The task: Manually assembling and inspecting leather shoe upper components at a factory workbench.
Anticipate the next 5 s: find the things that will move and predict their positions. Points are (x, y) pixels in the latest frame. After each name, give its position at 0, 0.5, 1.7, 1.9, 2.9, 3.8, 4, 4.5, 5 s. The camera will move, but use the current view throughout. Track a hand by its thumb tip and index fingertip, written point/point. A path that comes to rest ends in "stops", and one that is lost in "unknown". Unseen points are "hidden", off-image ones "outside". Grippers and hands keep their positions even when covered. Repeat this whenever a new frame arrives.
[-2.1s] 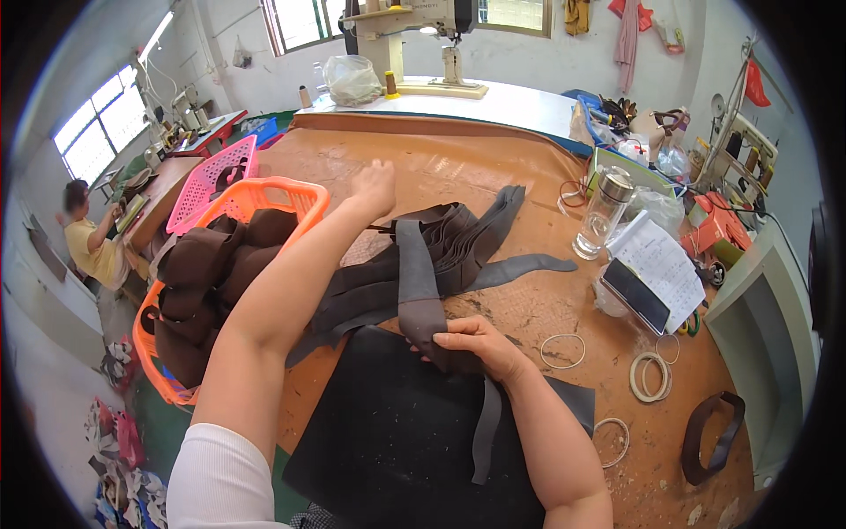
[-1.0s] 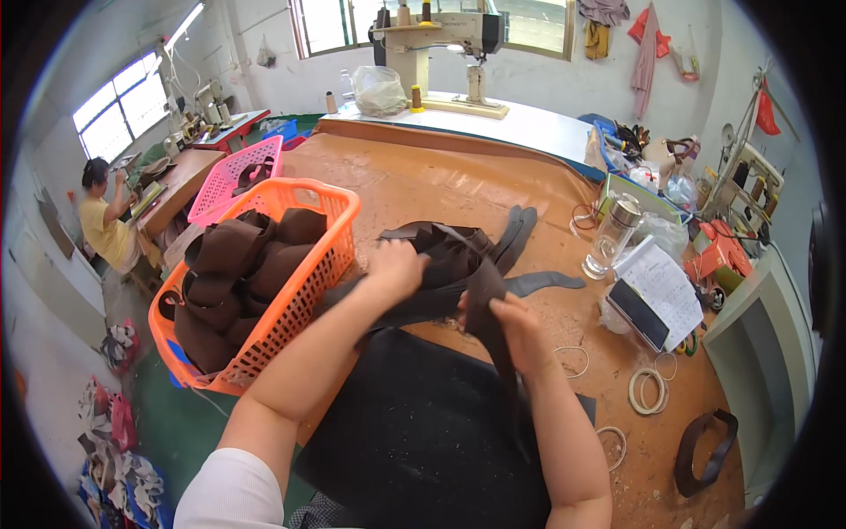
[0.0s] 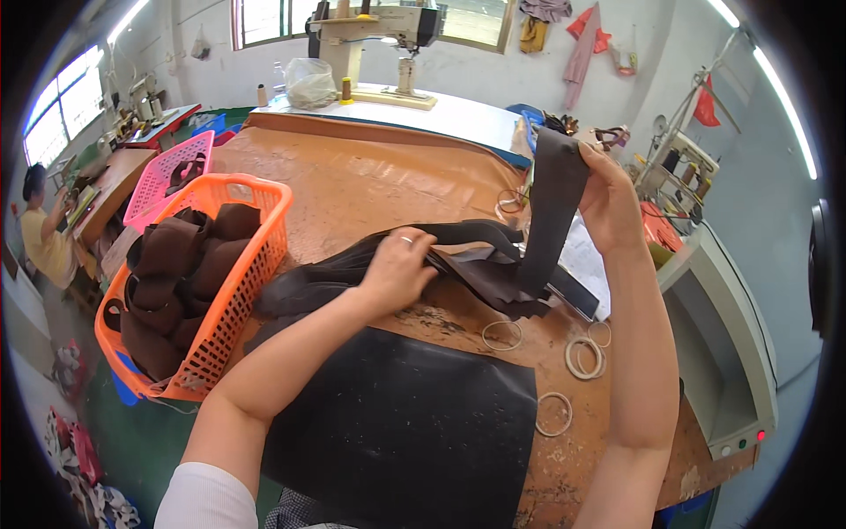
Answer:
grey and brown leather lining strip: (558, 179) (612, 371) (468, 417) (452, 408) (469, 432) (403, 470) (396, 463) (391, 465) (387, 466)
stack of dark leather strips: (403, 262) (407, 263) (404, 272) (393, 269) (373, 285) stops
left hand: (429, 270)/(430, 239) (506, 303)/(516, 287) (525, 332)/(510, 303) (516, 325)/(507, 309) (435, 443)/(452, 411) (391, 500)/(390, 481) (392, 489)/(393, 471) (387, 492)/(397, 471) (387, 489)/(389, 470)
right hand: (585, 147)/(569, 145) (638, 356)/(618, 346) (553, 338)/(550, 348) (539, 304)/(536, 316) (506, 423)/(478, 431) (411, 477)/(404, 469) (408, 467)/(403, 462) (404, 465)/(404, 469) (397, 464)/(398, 467)

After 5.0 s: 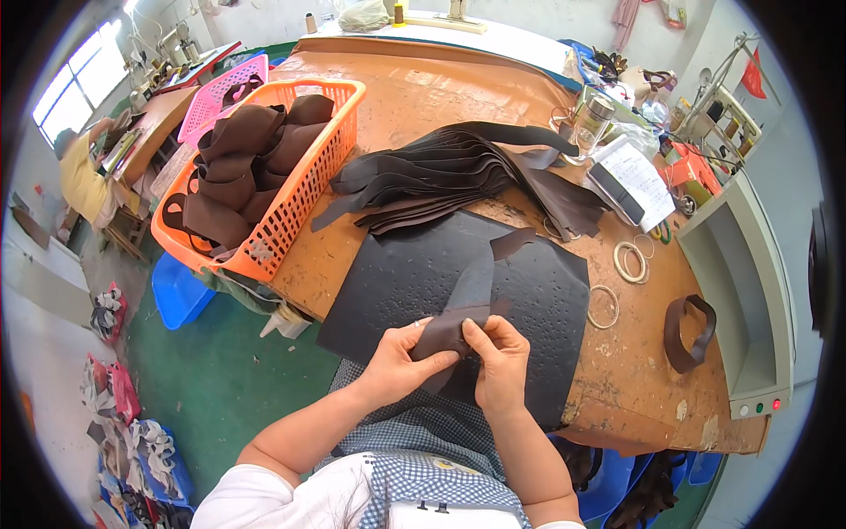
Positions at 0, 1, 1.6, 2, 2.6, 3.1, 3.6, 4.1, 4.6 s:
grey and brown leather lining strip: (456, 329) (487, 268) (467, 332) (454, 333) (453, 329) (475, 329) (531, 352) (545, 376) (623, 413)
brown leather shoe upper loop: (249, 128) (249, 128) (249, 128) (249, 128) (249, 128) (249, 128) (256, 130) (250, 22) (457, 197)
left hand: (453, 356)/(457, 336) (447, 272)/(449, 251) (452, 352)/(443, 352) (438, 352)/(436, 357) (429, 341)/(428, 345) (426, 327)/(431, 334) (258, 95)/(246, 103) outside (449, 205)/(463, 185)
right hand: (468, 325)/(467, 330) (543, 278)/(533, 277) (459, 351)/(458, 346) (448, 352)/(453, 335) (446, 351)/(449, 333) (460, 349)/(461, 331) (508, 363)/(516, 345) (523, 394)/(532, 374) (594, 429)/(617, 396)

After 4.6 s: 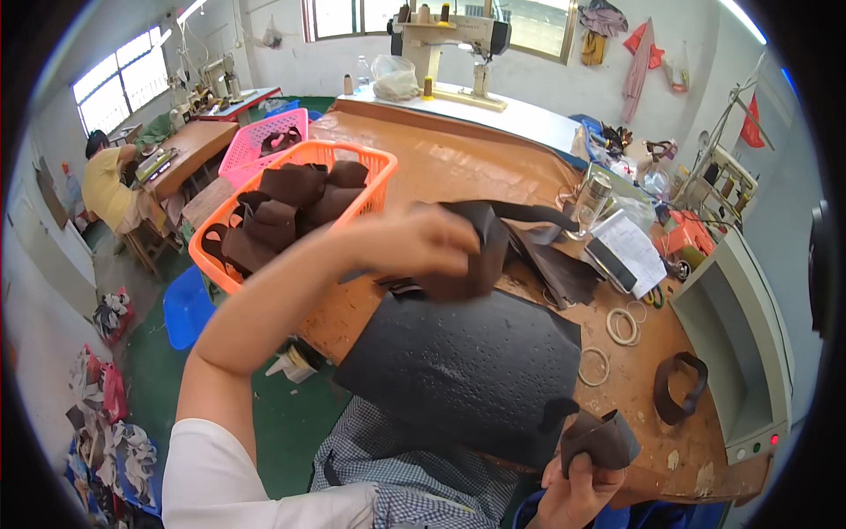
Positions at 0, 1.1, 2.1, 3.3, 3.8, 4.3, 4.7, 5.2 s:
grey and brown leather lining strip: (599, 440) (584, 433) (482, 374) (476, 380) (473, 383) (484, 377) stops
brown leather shoe upper loop: (465, 264) (468, 370) (492, 399) (491, 406) (492, 407) (501, 396) (498, 398) (501, 392)
left hand: (458, 270)/(471, 255) (455, 391)/(461, 375) (454, 406)/(465, 391) (461, 412)/(468, 394) (456, 412)/(460, 402) (453, 417)/(452, 402) (445, 419)/(446, 406) (450, 419)/(454, 402)
right hand: (574, 454)/(593, 426) (568, 446)/(582, 425) (481, 402)/(468, 385) (488, 411)/(475, 397) (483, 415)/(483, 395) (489, 406)/(512, 383) (506, 425)/(499, 386) (489, 396)/(502, 376)

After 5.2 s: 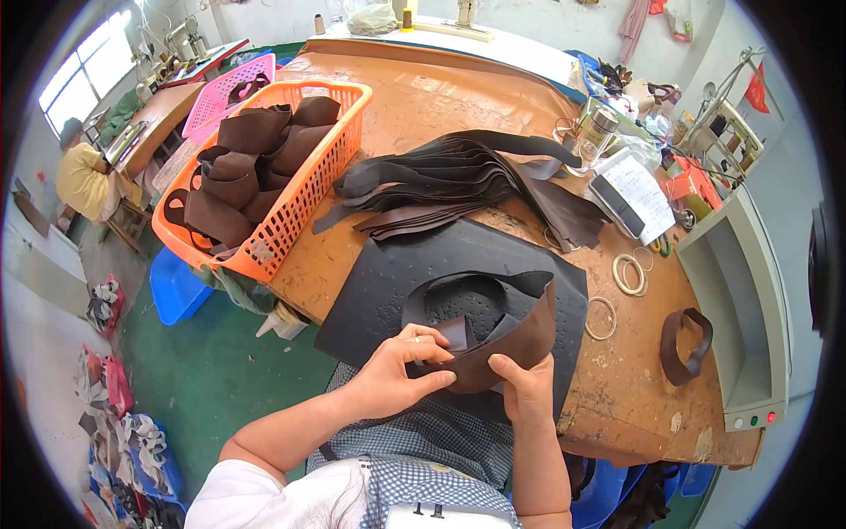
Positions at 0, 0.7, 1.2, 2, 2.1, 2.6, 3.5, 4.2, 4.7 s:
brown leather shoe upper loop: (505, 352) (500, 358) (500, 357) (497, 357) (498, 356) (497, 359) (474, 371) (467, 374) (466, 368)
right hand: (492, 359)/(506, 334) (461, 365)/(480, 346) (487, 353)/(495, 343) (484, 355)/(490, 344) (487, 356)/(492, 345) (467, 363)/(471, 354) (484, 361)/(491, 345) (471, 364)/(485, 346) (476, 362)/(483, 346)

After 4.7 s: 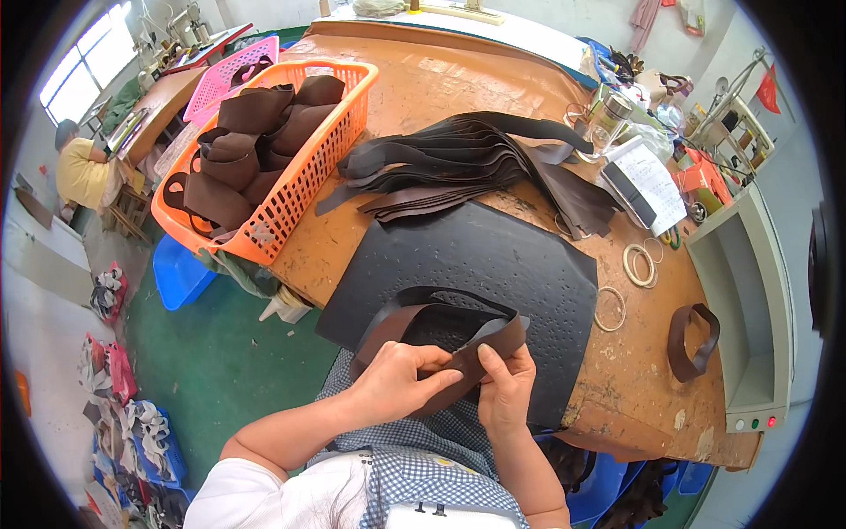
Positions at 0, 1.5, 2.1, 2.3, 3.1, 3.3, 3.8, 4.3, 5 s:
grey and brown leather lining strip: (489, 328) (503, 330) (522, 344) (488, 328) (514, 319) (517, 319) (521, 254) (507, 245) (496, 240)
brown leather shoe upper loop: (473, 357) (461, 354) (476, 331) (447, 282) (550, 302) (550, 297) (549, 290) (541, 284) (533, 279)
left hand: (456, 372)/(453, 362) (452, 367)/(449, 361) (456, 360)/(458, 344) (457, 349)/(460, 339) (469, 343)/(464, 338) (482, 344)/(484, 329) (487, 340)/(490, 330) (495, 340)/(497, 329) (489, 344)/(495, 335)
right hand: (483, 351)/(491, 334) (490, 348)/(500, 339) (482, 370)/(494, 365) (486, 341)/(484, 335) (505, 339)/(516, 328) (509, 338)/(522, 323) (513, 339)/(524, 328) (513, 337)/(525, 325) (507, 334)/(531, 315)

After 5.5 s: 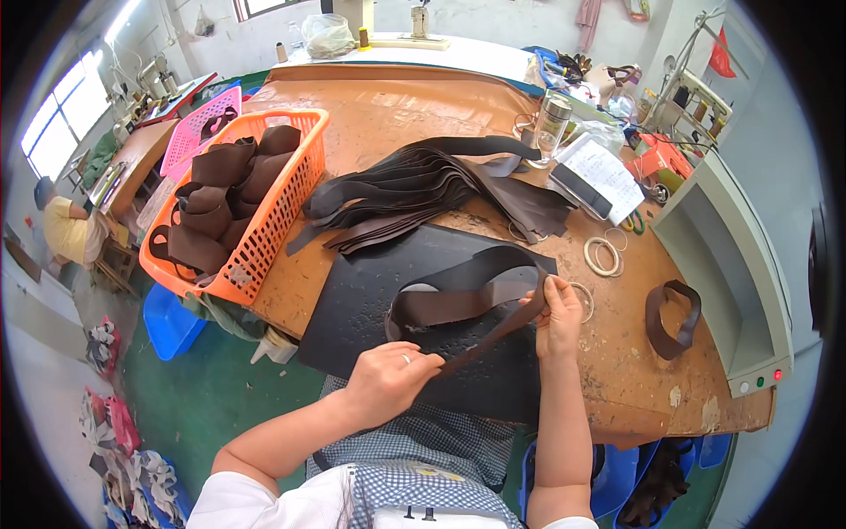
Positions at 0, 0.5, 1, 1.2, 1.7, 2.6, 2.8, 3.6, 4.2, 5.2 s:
grey and brown leather lining strip: (456, 305) (441, 313) (462, 308) (451, 342) (443, 321) (417, 296) (419, 328) (404, 305) (406, 310) (413, 311)
brown leather shoe upper loop: (496, 331) (487, 326) (509, 361) (451, 311) (416, 322) (404, 329) (402, 333) (386, 328) (392, 327) (395, 318)
left hand: (435, 372)/(436, 362) (451, 378)/(468, 359) (413, 355)/(418, 342) (406, 352)/(425, 346) (405, 319)/(431, 308) (389, 348)/(410, 340) (367, 336)/(402, 334) (402, 368)/(402, 348) (401, 357)/(404, 343) (412, 358)/(411, 343)
right hand: (546, 280)/(546, 277) (462, 389)/(472, 330) (443, 389)/(453, 376) (445, 379)/(455, 371) (424, 389)/(429, 378) (420, 385)/(445, 347) (417, 387)/(432, 354) (412, 392)/(424, 383) (425, 387)/(436, 385) (426, 377)/(431, 377)

